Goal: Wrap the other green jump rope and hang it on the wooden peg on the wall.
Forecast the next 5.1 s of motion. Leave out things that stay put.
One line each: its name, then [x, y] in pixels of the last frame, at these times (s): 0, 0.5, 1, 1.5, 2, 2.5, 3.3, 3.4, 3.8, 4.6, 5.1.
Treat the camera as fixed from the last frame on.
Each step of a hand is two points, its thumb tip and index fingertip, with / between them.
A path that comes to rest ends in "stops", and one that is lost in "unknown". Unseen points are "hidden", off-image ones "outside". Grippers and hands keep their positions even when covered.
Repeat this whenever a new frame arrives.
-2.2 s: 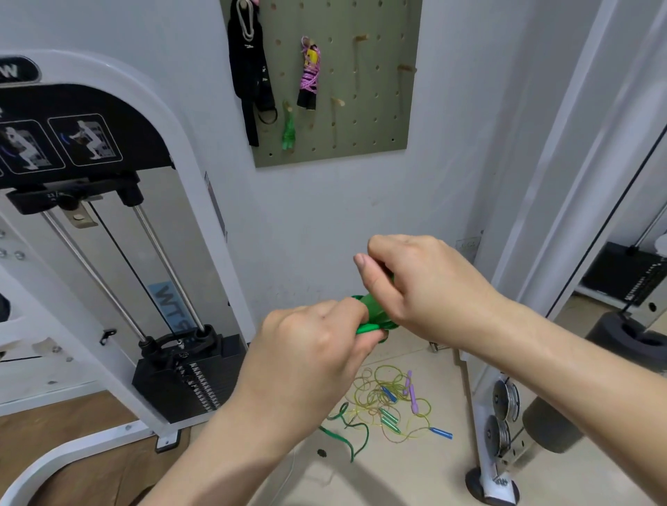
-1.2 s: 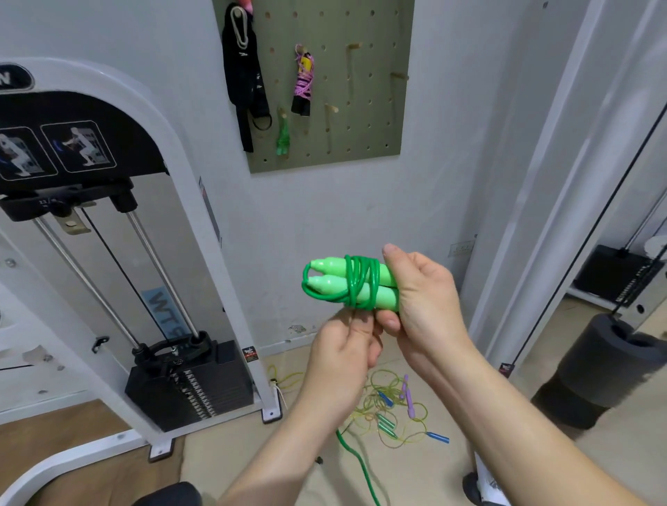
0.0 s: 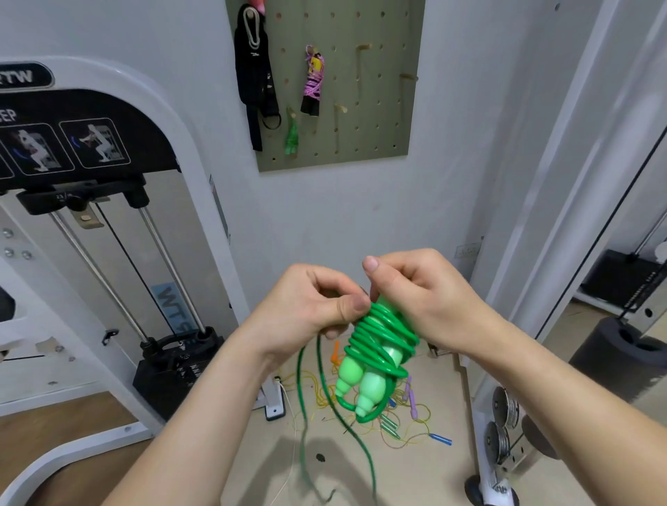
thick green jump rope with light green handles: [377, 353] [364, 313] [358, 288] [349, 322] [376, 310] [377, 274] [382, 294] [383, 306] [392, 264] [384, 280] [389, 258]
left hand: [396, 307]/[376, 310] [365, 290]/[363, 294] [375, 335]/[369, 345] [373, 304]/[354, 295] [377, 259]/[380, 259] [381, 305]/[372, 321] [378, 294]/[367, 261] [373, 304]/[382, 269] [386, 231]/[379, 238] [392, 302]/[392, 289] [364, 280]/[367, 292]
right hand: [363, 259]/[384, 301] [371, 235]/[401, 261] [390, 244]/[403, 265] [355, 242]/[381, 269] [377, 224]/[393, 255] [413, 240]/[427, 256] [378, 232]/[406, 250] [376, 228]/[412, 242] [404, 205]/[431, 224] [358, 253]/[357, 277] [360, 268]/[374, 259]

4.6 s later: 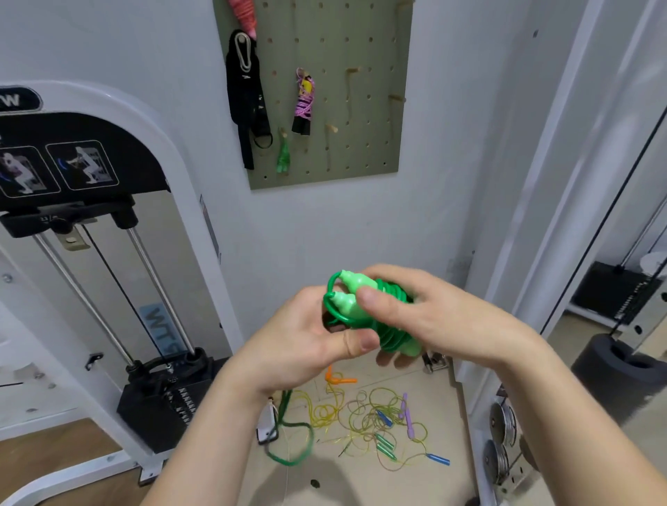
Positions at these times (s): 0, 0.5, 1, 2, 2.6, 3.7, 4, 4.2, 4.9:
thick green jump rope with light green handles: [375, 311] [380, 285] [367, 344] [389, 284] [359, 329] [356, 312] [347, 319] [361, 303] [356, 306]
left hand: [383, 334]/[383, 319] [355, 308]/[358, 319] [370, 325]/[370, 312] [345, 308]/[354, 312] [353, 328]/[348, 337] [324, 248]/[325, 228] [296, 244]/[305, 225] [317, 241]/[318, 223] [313, 223]/[302, 189]
right hand: [347, 285]/[347, 306] [351, 296]/[365, 286] [354, 362]/[354, 330] [361, 280]/[373, 271] [336, 349]/[348, 313] [341, 267]/[315, 302] [337, 270]/[307, 304] [353, 263]/[315, 292] [350, 258]/[303, 295]

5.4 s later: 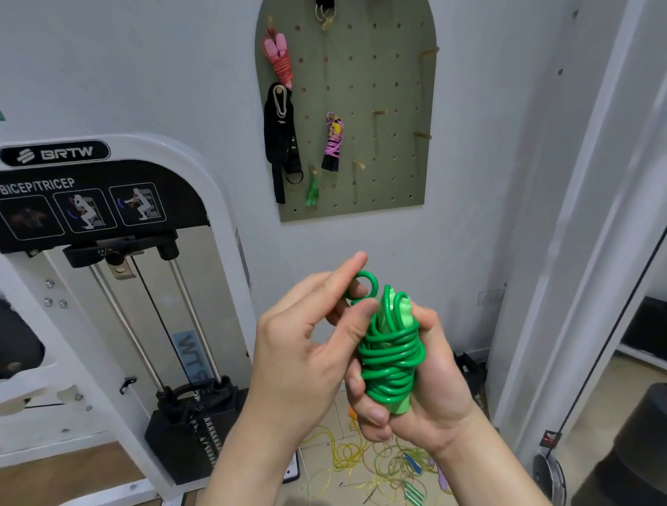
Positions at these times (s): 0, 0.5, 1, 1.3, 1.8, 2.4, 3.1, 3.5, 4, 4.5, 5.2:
thick green jump rope with light green handles: [391, 352] [383, 351] [392, 329] [397, 323] [399, 313] [401, 337] [382, 249] [399, 209] [385, 191] [337, 166] [345, 78]
left hand: [373, 300]/[367, 250] [349, 307]/[367, 281] [380, 320]/[372, 293] [376, 313]/[371, 309] [386, 334]/[380, 345] [364, 281]/[356, 313] [354, 204]/[343, 218] [378, 181]/[375, 185] [376, 167]/[365, 164] [332, 147]/[330, 135] [338, 59]/[341, 47]
right hand: [401, 302]/[352, 363] [382, 302]/[352, 340] [376, 310]/[372, 308] [383, 308]/[389, 312] [386, 319]/[385, 288] [391, 296]/[379, 318] [373, 265]/[372, 241] [400, 197]/[390, 205] [394, 177]/[370, 192] [333, 150]/[327, 154] [340, 56]/[339, 53]

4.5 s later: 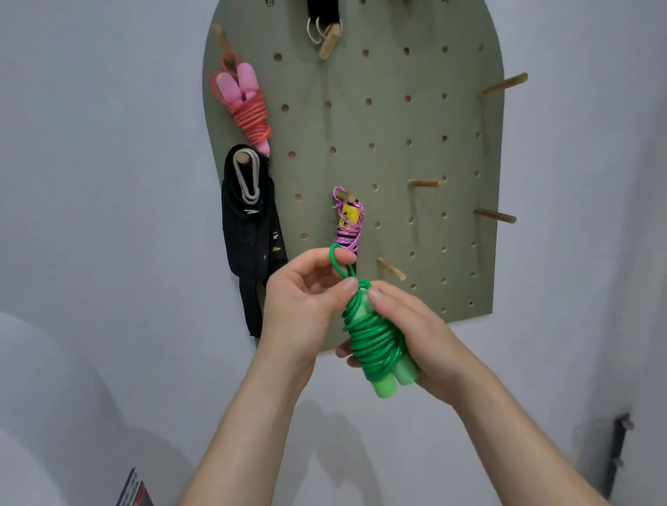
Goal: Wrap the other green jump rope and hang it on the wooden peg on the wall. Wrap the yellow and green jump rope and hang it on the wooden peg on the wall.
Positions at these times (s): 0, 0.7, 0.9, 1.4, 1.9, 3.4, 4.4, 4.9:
thick green jump rope with light green handles: [375, 339] [372, 130] [367, 94] [346, 85] [335, 100] [340, 97] hidden hidden
left hand: [358, 286]/[354, 263] [355, 94]/[362, 71] [354, 47]/[359, 27] [335, 38]/[348, 21] [329, 55]/[337, 45] [345, 106]/[335, 81] [400, 501]/[416, 496] outside
right hand: [361, 297]/[344, 299] [360, 89]/[358, 83] [354, 53]/[355, 46] [335, 49]/[336, 47] [337, 72]/[333, 58] [352, 118]/[346, 101] [406, 483]/[401, 484] outside

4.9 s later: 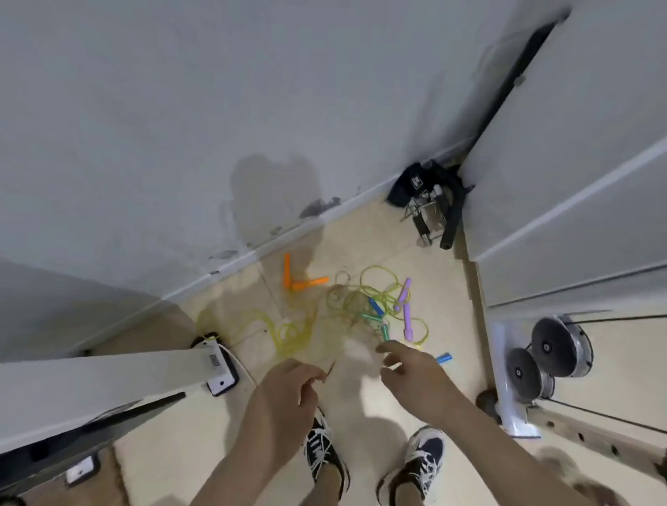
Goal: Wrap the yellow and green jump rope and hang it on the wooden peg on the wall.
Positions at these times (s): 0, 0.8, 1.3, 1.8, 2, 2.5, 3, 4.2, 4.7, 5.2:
yellow jump rope with green handles: [375, 323] [375, 322] [393, 333] [387, 304] [370, 151] [564, 373] hidden hidden hidden hidden
left hand: [309, 385]/[329, 377] [385, 364]/[389, 357] [425, 344]/[430, 349] [436, 104]/[486, 87] outside unknown
right hand: [384, 372]/[374, 353] [430, 385]/[419, 364] [434, 344]/[411, 346] [446, 222]/[387, 266] [520, 170]/[517, 208] unknown

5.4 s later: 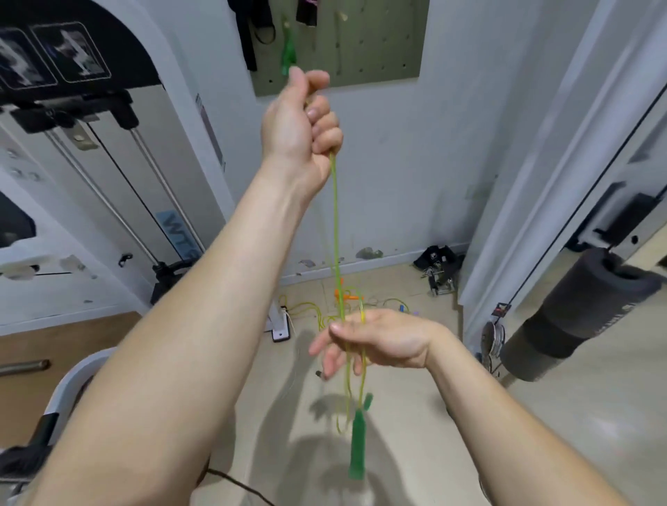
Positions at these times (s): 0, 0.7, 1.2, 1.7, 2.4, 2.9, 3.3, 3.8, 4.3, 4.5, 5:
yellow jump rope with green handles: [349, 365] [358, 310] [361, 312] [344, 298] [364, 286] [333, 250] [327, 248] [332, 238] [345, 244] [355, 237] [342, 237]
left hand: [298, 80]/[322, 88] [372, 354]/[371, 366] [308, 199]/[315, 214] [333, 236]/[344, 265] [374, 270]/[377, 280] [318, 202]/[342, 209] [312, 200]/[320, 204] [309, 185]/[328, 198] [338, 194]/[354, 222] [328, 204]/[319, 243] [326, 234]/[341, 240]
right hand: [327, 324]/[315, 355] [378, 170]/[360, 178] [351, 236]/[325, 275] [323, 254]/[319, 273] [377, 157]/[340, 164] [329, 243]/[320, 226] [326, 255]/[319, 244] [321, 241]/[312, 248] [327, 240]/[324, 246] [336, 236]/[327, 243] [322, 234]/[327, 246]

